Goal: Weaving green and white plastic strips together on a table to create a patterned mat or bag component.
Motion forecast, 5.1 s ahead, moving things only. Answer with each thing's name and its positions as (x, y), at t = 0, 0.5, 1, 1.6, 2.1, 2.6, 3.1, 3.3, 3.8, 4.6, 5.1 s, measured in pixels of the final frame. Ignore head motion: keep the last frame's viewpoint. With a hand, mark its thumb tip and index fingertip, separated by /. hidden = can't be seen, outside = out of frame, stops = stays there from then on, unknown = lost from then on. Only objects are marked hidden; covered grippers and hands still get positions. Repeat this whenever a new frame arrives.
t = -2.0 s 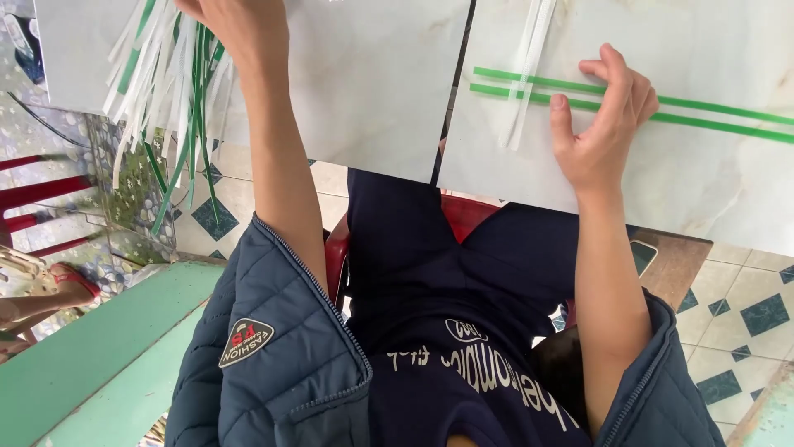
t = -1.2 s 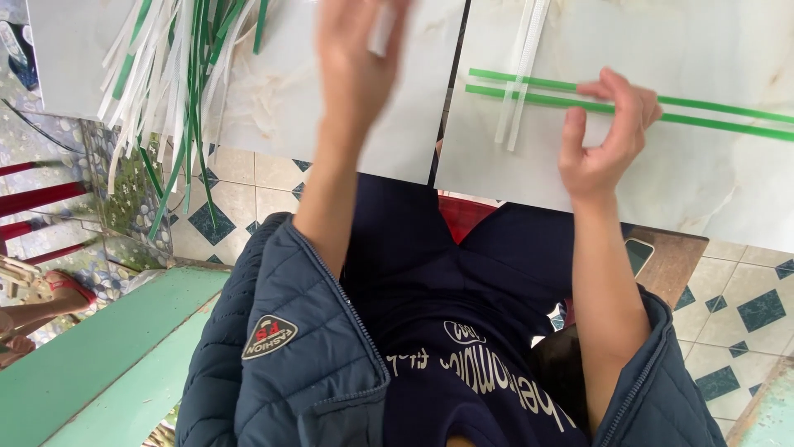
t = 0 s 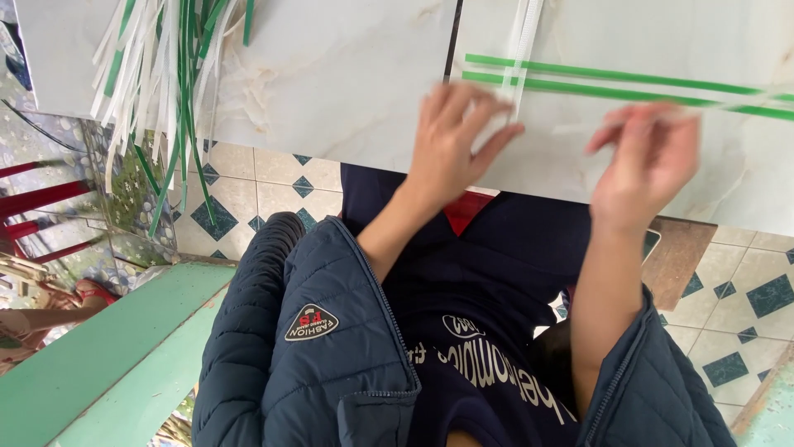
translucent white plastic strip: (713, 107) (642, 14) (606, 15) (570, 19) (548, 26) (537, 31) (540, 32) stops
long green plastic strip: (651, 97) (651, 97) (686, 125) (676, 121) (659, 129) (659, 129) (659, 129) (660, 131) (667, 97) stops
long green plastic strip: (654, 79) (654, 79) (654, 79) (654, 79) (654, 79) (654, 79) (654, 79) (654, 79) (689, 80) (703, 74) (694, 77)
left hand: (521, 129)/(509, 116) (521, 109)/(523, 73) (519, 105)/(520, 73) (518, 106)/(518, 79) (520, 108)/(517, 81) (510, 105)/(519, 81) (511, 104)/(517, 81) (510, 103)/(517, 83) (504, 100)/(509, 58) (476, 80)/(484, 15) (478, 79)/(486, 16)
right hand: (633, 113)/(630, 116) (607, 30)/(621, 29) (600, 29)/(606, 17) (554, 63)/(579, 39) (521, 112)/(541, 54) (507, 130)/(528, 68) (508, 127)/(537, 65) (544, 97)/(572, 60) (559, 85)/(567, 70) (566, 89)/(568, 69) (570, 86)/(567, 70)

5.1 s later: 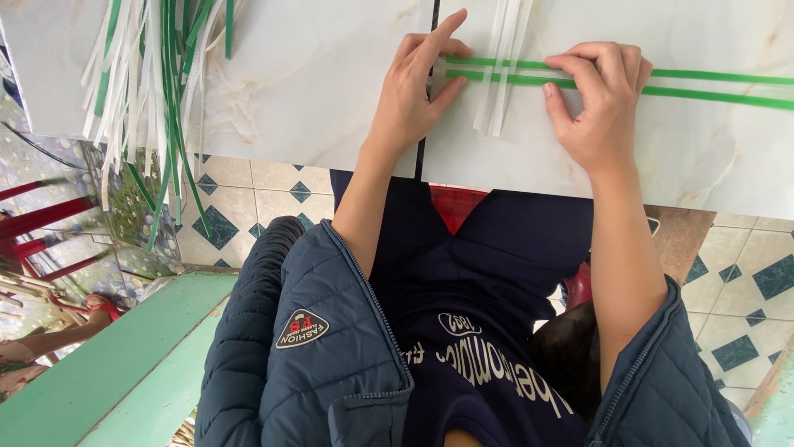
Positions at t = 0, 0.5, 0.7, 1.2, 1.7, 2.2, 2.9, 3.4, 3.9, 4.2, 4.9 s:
translucent white plastic strip: hidden hidden hidden hidden hidden hidden hidden hidden hidden (131, 57) (503, 114)
long green plastic strip: (655, 73) (654, 75) (653, 76) (655, 73) (656, 76) (655, 78) (652, 79) (636, 69) stops
left hand: (460, 79)/(461, 18) (463, 84)/(459, 17) (477, 86)/(466, 14) (478, 83)/(475, 14) (464, 81)/(472, 17) (467, 80)/(472, 18) (446, 75)/(460, 16) (182, 52)/(172, 37) (132, 34)/(145, 37) (116, 8)/outside (487, 71)/(479, 61)
right hand: (551, 81)/(548, 66) (542, 86)/(552, 58) (537, 85)/(549, 57) (541, 82)/(548, 58) (539, 84)/(551, 55) (544, 83)/(553, 57) (543, 83)/(554, 55) (541, 81)/(556, 54) (544, 81)/(557, 56) (547, 79)/(558, 54) (494, 189)/(481, 184)

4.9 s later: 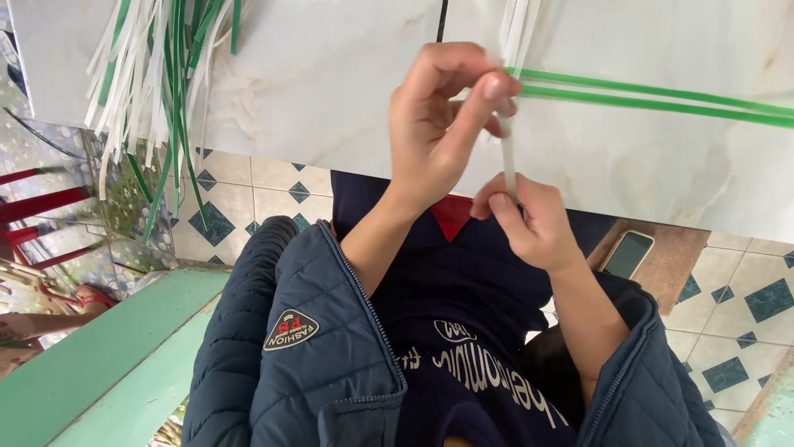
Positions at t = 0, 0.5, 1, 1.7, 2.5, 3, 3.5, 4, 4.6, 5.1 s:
translucent white plastic strip: (506, 124) (721, 125) (647, 17) (633, 22) (630, 29) (623, 33) (575, 37) (557, 37) (533, 40) (528, 41)
left hand: (493, 81)/(486, 71) (520, 92)/(525, 60) (512, 98)/(520, 74) (512, 96)/(517, 92) (511, 97)/(516, 93) (512, 96)/(516, 92) (512, 97)/(516, 93) (513, 97)/(517, 93) (513, 95)/(517, 85) (512, 96)/(514, 88)
right hand: (494, 198)/(481, 192) (769, 113)/(727, 84) outside outside/(668, 7) (741, 17)/(735, 28) (710, 21)/(694, 38) (582, 30)/(598, 33) (527, 111)/(561, 27) (512, 113)/(537, 31) (507, 109)/(535, 28)

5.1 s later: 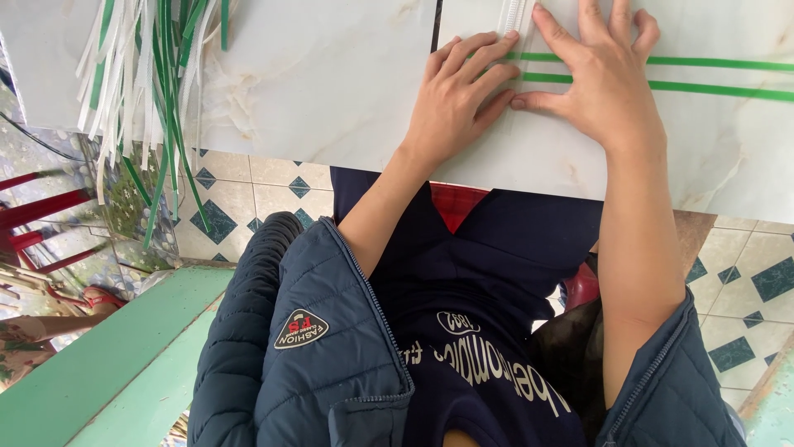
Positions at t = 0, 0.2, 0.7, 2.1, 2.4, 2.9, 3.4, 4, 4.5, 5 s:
translucent white plastic strip: hidden hidden hidden hidden hidden hidden hidden hidden (122, 16) outside
dark green plastic strip: (225, 25) (225, 25) (225, 25) (225, 25) (225, 25) (225, 25) (225, 25) (225, 25) (275, 27) hidden
left hand: (512, 84)/(513, 75) (512, 84)/(514, 77) (455, 75)/(473, 30) (459, 70)/(458, 17) (462, 71)/(456, 17) (454, 74)/(448, 24) (176, 37)/(148, 18) (179, 24)/(191, 28) outside outside
right hand: (506, 98)/(534, 12) (506, 97)/(536, 10) (532, 78)/(553, 48) (537, 71)/(555, 47) (536, 73)/(556, 45) (537, 74)/(562, 40) (545, 74)/(566, 40) stops

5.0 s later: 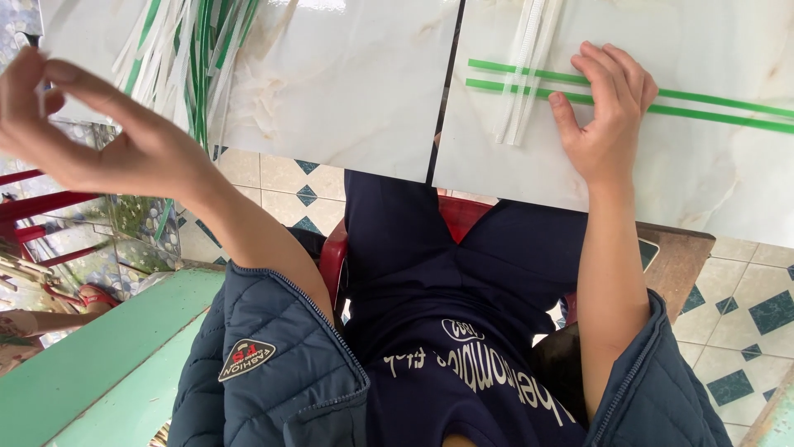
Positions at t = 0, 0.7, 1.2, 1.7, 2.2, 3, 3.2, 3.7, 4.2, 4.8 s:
translucent white plastic strip: (43, 75) (566, 78) (633, 89) (702, 97) (669, 24) (636, 27) (627, 27) (620, 30) (639, 32) (688, 48)
long green plastic strip: (659, 109) (659, 109) (659, 109) (659, 109) (659, 109) (659, 109) (659, 109) (659, 109) (644, 105) (641, 113)
left hand: (52, 73)/(39, 51) (437, 122)/(438, 122) (530, 190)/(529, 195) (516, 154)/(501, 174) (533, 105)/(543, 73) (527, 105)/(533, 82) (528, 104)/(528, 95) (527, 104)/(527, 97) stops
right hand: (556, 89)/(573, 64) (581, 158)/(563, 103) (603, 113)/(585, 113) (675, 101)/(664, 110) outside outside outside outside/(644, 24) (674, 2)/(674, 10) (723, 13)/(717, 29)

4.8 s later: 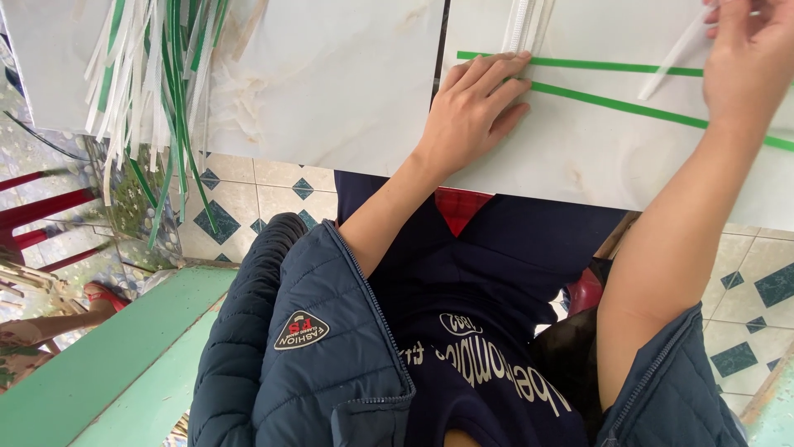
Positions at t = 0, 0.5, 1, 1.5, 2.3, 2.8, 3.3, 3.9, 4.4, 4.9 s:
translucent white plastic strip: (701, 21) (740, 38) (621, 33) (567, 26) (552, 33) stops
long green plastic strip: (651, 113) (672, 119) (672, 119) (672, 119) (672, 119) (672, 119) (672, 119) (706, 137) (697, 90) (678, 105)
long green plastic strip: (653, 70) (653, 70) (653, 70) (653, 70) (653, 70) (653, 70) (653, 70) (653, 70) (653, 70) (687, 78)
right hand: outside (771, 13)/(756, 11) (628, 17)/(630, 16) (566, 27)/(588, 23) (547, 67)/(563, 15) (540, 67)/(551, 19) (536, 67)/(549, 26) (554, 78)/(576, 35) (551, 85)/(568, 63) (554, 84)/(566, 88)

